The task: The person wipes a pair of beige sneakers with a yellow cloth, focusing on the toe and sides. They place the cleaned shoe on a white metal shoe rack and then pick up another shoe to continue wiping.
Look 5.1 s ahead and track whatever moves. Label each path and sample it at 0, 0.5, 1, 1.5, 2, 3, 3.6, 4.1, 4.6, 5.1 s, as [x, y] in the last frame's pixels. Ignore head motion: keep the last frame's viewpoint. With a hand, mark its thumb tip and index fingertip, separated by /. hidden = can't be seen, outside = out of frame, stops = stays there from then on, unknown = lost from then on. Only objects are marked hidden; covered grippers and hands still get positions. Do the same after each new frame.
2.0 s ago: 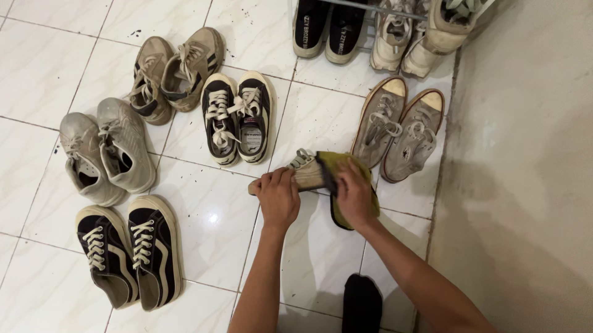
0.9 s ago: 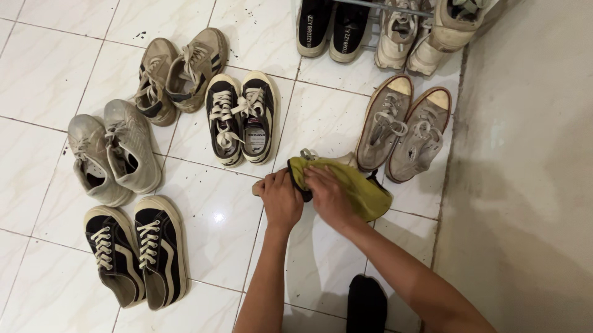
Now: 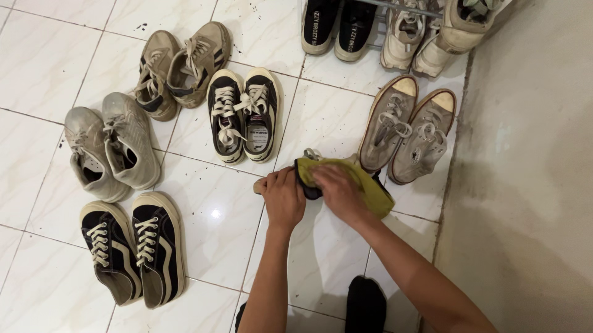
yellow cloth with black trim: [348, 184] [356, 181] [356, 183] [344, 187] [356, 187] [354, 186] [354, 189] [355, 187] [365, 180] [317, 178]
left hand: [296, 182]/[296, 171] [298, 181]/[299, 170] [299, 183]/[299, 172] [297, 191]/[294, 174] [300, 182]/[299, 171] [301, 185]/[299, 173] [301, 188]/[298, 174] [279, 193]/[264, 173] [279, 192]/[269, 168] [312, 163]/[308, 159]
right hand: [322, 179]/[312, 169] [351, 181]/[340, 168] [354, 179]/[343, 166] [318, 184]/[309, 179] [367, 177]/[362, 156] [360, 180]/[353, 166] [367, 181]/[360, 168] [370, 169]/[366, 166] [384, 162]/[381, 161] [333, 177]/[318, 166]

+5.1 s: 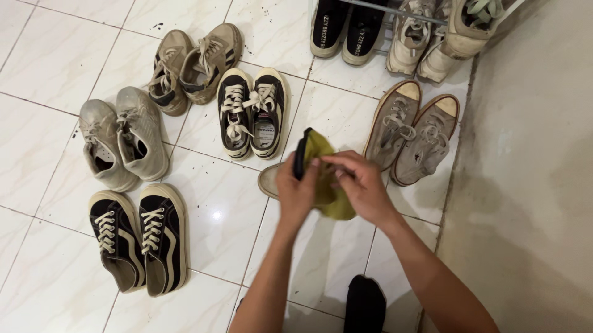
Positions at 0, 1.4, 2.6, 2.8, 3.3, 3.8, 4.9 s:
yellow cloth with black trim: [322, 174] [255, 182] [269, 182] [287, 195] [272, 185] [285, 193] [276, 182]
left hand: [317, 159]/[314, 155] [266, 175]/[258, 166] [287, 180]/[278, 157] [333, 196]/[330, 171] [278, 174]/[269, 153] [321, 191]/[321, 168] [282, 177]/[279, 155]
right hand: [338, 173]/[324, 162] [357, 183]/[346, 175] [336, 193]/[336, 175] [341, 194]/[338, 173] [337, 192]/[335, 174] [338, 193]/[338, 173] [332, 200]/[335, 170]

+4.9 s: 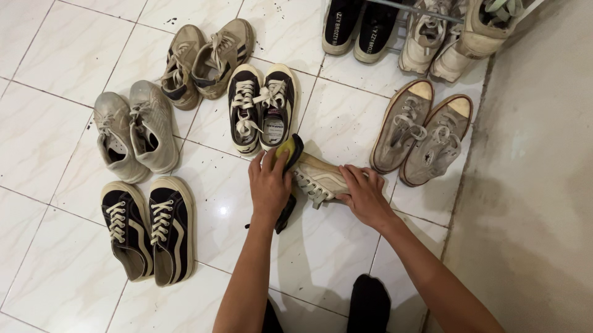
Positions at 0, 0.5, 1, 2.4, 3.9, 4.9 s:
yellow cloth with black trim: [283, 178] [296, 195] [282, 175] [282, 178] [282, 174] [282, 181]
left hand: [289, 173]/[286, 151] [327, 200]/[331, 181] [284, 170]/[283, 154] [311, 179]/[317, 160] [288, 173]/[293, 157] [301, 179]/[305, 161]

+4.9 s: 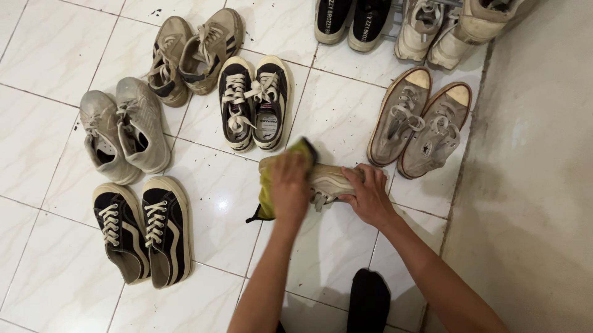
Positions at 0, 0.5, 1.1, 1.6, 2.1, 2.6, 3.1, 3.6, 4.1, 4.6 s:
beige sneaker with pale green laces: [321, 182] [320, 182] [321, 181] [317, 185] [328, 164] [334, 161] [317, 173] [323, 164] [318, 158] [328, 163]
yellow cloth with black trim: [280, 179] [278, 176] [284, 179] [274, 181] [282, 185] [285, 182] [265, 182] [263, 179] [301, 179] [281, 165]
left hand: [300, 176]/[303, 158] [292, 171]/[294, 154] [300, 179]/[310, 163] [272, 172]/[266, 157] [294, 170]/[292, 160] [328, 189]/[320, 161] [290, 171]/[287, 155] [289, 178]/[286, 156] [325, 183]/[337, 160] [309, 173]/[301, 154]
right hand: [341, 197]/[345, 169] [340, 199]/[344, 170] [341, 198]/[345, 170] [291, 183]/[294, 154] [339, 140]/[363, 110] [351, 159]/[345, 141] [352, 165]/[335, 152] [345, 184]/[346, 164] [356, 188]/[352, 167] [349, 190]/[345, 169]

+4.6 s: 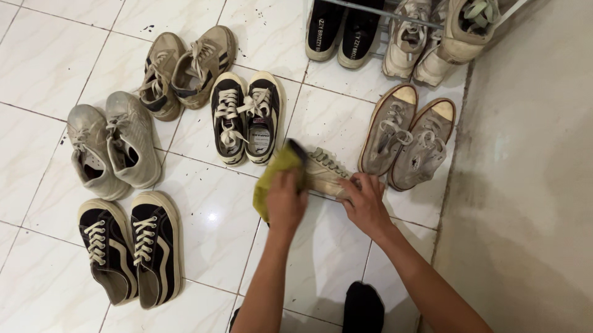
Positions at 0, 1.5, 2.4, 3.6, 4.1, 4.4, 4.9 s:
beige sneaker with pale green laces: [322, 176] [312, 166] [325, 176] [320, 172] [321, 171] [322, 173] [323, 180]
yellow cloth with black trim: [277, 179] [304, 192] [298, 184] [279, 187] [296, 193] [285, 183] [286, 185]
left hand: [304, 187]/[296, 168] [336, 180]/[336, 170] [327, 173]/[325, 170] [295, 181]/[294, 166] [295, 180]/[293, 164] [296, 173]/[296, 163] [291, 176]/[293, 168]

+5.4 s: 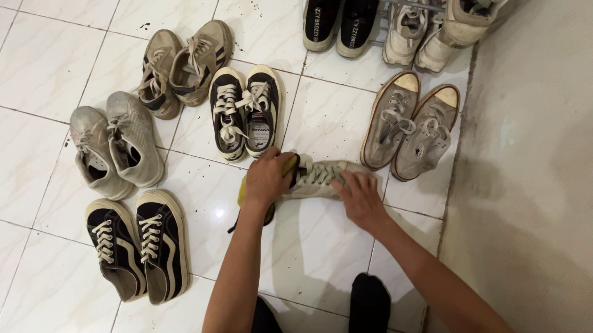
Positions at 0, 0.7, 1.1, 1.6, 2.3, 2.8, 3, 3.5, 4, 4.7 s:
beige sneaker with pale green laces: [316, 179] [329, 165] [326, 163] [328, 159] [327, 160] [330, 161] [332, 162] [335, 161] [342, 161] [375, 85]
yellow cloth with black trim: [259, 191] [276, 215] [276, 211] [279, 207] [282, 202] [279, 207] [276, 203] [279, 203] [289, 208] [350, 155]
left hand: [290, 170]/[292, 156] [319, 187]/[307, 180] [319, 183]/[311, 170] [321, 179]/[310, 165] [326, 186]/[313, 172] [327, 175]/[318, 174] [330, 183]/[315, 176] [328, 174]/[317, 179] [328, 178]/[322, 164] [371, 115]/[345, 86]
right hand: [347, 195]/[334, 181] [351, 167]/[354, 160] [344, 185]/[351, 178] [337, 179]/[332, 175] [339, 173]/[340, 164] [344, 175]/[347, 171] [348, 172]/[350, 171] [353, 175]/[359, 167] [361, 168]/[363, 169] [397, 107]/[402, 82]

